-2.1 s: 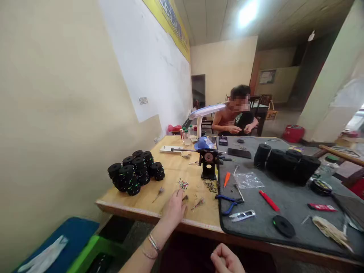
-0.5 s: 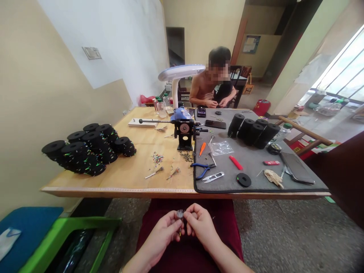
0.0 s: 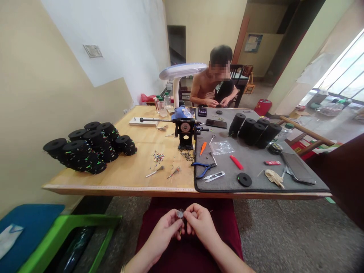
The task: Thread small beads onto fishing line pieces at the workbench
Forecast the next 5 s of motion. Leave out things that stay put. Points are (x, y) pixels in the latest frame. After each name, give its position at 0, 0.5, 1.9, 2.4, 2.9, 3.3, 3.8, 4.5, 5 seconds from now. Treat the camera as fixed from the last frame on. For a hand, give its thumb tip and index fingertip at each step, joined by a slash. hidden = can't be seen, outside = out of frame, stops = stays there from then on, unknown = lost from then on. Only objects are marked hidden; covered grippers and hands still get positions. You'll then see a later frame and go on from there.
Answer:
grey bead bundle on wire stem: (180, 215) (180, 214) (177, 214) (175, 212) (175, 213) (176, 214) (178, 216) (173, 218) (169, 219)
left hand: (186, 219)/(185, 221) (185, 218)/(185, 217) (185, 216)/(183, 217) (182, 214)/(179, 215) (182, 215)/(180, 218) (183, 216)/(179, 220) (185, 217)/(181, 223) (187, 217)/(184, 223) (184, 221)/(179, 225)
right hand: (182, 210)/(186, 216) (184, 207)/(187, 215) (182, 210)/(186, 217) (179, 219)/(183, 227) (179, 221)/(183, 228) (181, 215)/(185, 223) (183, 210)/(187, 217) (183, 213)/(187, 217) (191, 222)/(190, 229)

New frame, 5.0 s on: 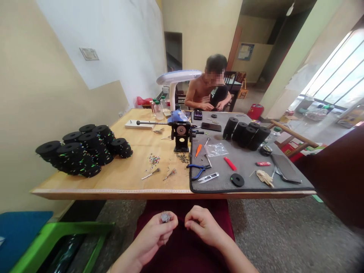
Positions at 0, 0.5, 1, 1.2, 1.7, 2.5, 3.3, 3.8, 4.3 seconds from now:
grey bead bundle on wire stem: (165, 218) (160, 210) (167, 203) (161, 198) (132, 171) (132, 175) stops
silver thread snips: (208, 178) (208, 178) (208, 178) (208, 178) (208, 178) (208, 178) (208, 180) (206, 214) (198, 214)
thin fishing line with beads: hidden hidden hidden hidden hidden hidden (185, 228) (191, 238) (190, 239)
left hand: (179, 220)/(174, 224) (173, 214)/(170, 215) (183, 206)/(178, 211) (177, 200)/(174, 204) (130, 175)/(132, 172) (198, 217)/(196, 221) (189, 211)/(186, 218) (194, 217)/(191, 226) (196, 221)/(192, 229)
right hand: (186, 222)/(185, 228) (194, 215)/(192, 219) (186, 215)/(179, 212) (181, 211)/(184, 216) (186, 207)/(190, 212) (193, 222)/(194, 227) (218, 183)/(215, 183) (208, 215)/(204, 221) (200, 217)/(200, 224)

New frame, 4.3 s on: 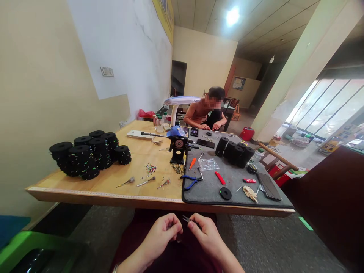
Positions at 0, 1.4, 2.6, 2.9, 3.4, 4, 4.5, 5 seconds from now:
silver thread snips: (187, 220) (205, 188) stops
thin fishing line with beads: (179, 240) (169, 211) (145, 200) (144, 201) (143, 198) (151, 197) (156, 197) (157, 198)
left hand: (185, 223)/(181, 232) (167, 209)/(167, 214) (141, 213)/(146, 208) (139, 213)/(145, 206) (138, 211)/(145, 201) (141, 207)/(145, 197) (143, 206)/(146, 197) (147, 204)/(151, 196)
right hand: (189, 222)/(188, 230) (172, 208)/(168, 210) (149, 195)/(149, 198) (146, 195)/(147, 198) (146, 195)/(146, 197) (160, 197)/(158, 200) (169, 197)/(166, 200) (169, 200)/(167, 201)

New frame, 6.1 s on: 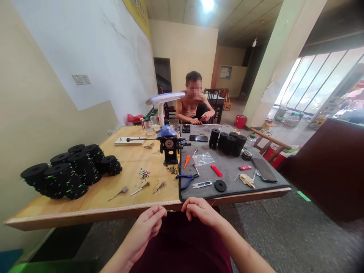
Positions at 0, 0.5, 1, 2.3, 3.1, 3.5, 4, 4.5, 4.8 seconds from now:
right hand: (187, 206)/(182, 212) (178, 213)/(172, 216) (180, 214)/(176, 218) (182, 211)/(179, 216) (176, 215)/(177, 220) (178, 217)/(177, 220) (177, 215)/(175, 220) (179, 216)/(176, 220) (174, 215)/(174, 219)

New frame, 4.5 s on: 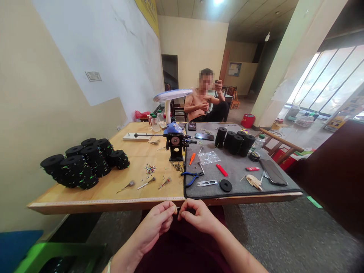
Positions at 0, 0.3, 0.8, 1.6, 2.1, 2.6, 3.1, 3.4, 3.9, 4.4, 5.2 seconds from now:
thin fishing line with beads: (178, 209) (176, 211) (177, 211) (176, 209) (188, 208) (189, 208) (190, 209) (189, 207) (188, 209) (188, 210) (195, 214)
left hand: (177, 206)/(174, 214) (179, 207)/(174, 216) (177, 207)/(174, 214) (167, 207)/(165, 214) (190, 209)/(192, 207) (188, 206)/(186, 211) (189, 206)/(186, 212) (188, 205)/(186, 212) (189, 207)/(186, 214) (189, 207)/(186, 214) (186, 216)/(182, 224)
right hand: (183, 214)/(180, 217) (179, 212)/(179, 216) (180, 213)/(180, 218) (189, 208)/(187, 212) (192, 205)/(188, 210) (196, 208)/(192, 210) (199, 207)/(196, 211) (195, 209)/(190, 204) (191, 209)/(191, 211) (191, 210)/(189, 211) (223, 185)/(224, 184)

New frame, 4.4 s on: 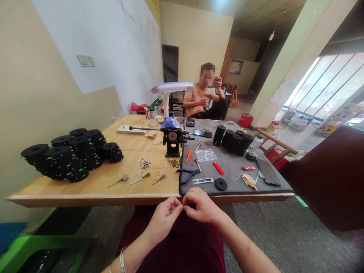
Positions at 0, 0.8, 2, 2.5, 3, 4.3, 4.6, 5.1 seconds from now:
black foam spool: (221, 184) (222, 184) (180, 207) (178, 216) (174, 202) (176, 218) (175, 212) (178, 209)
thin fishing line with beads: (183, 208) (190, 212) (177, 240) hidden hidden (183, 208) (181, 208) (175, 205)
left hand: (185, 205)/(180, 212) (181, 214)/(176, 221) (180, 215)/(178, 195) (178, 228)/(183, 206) (178, 206)/(177, 192) (173, 218)/(175, 213) (178, 212)/(177, 211) (178, 212)/(176, 207)
right hand: (186, 208)/(184, 209) (220, 184)/(221, 182) (185, 205)/(180, 208) (185, 206)/(185, 211) (181, 215)/(183, 222) (181, 212)/(181, 209) (181, 213)/(181, 207) (182, 213)/(180, 211)

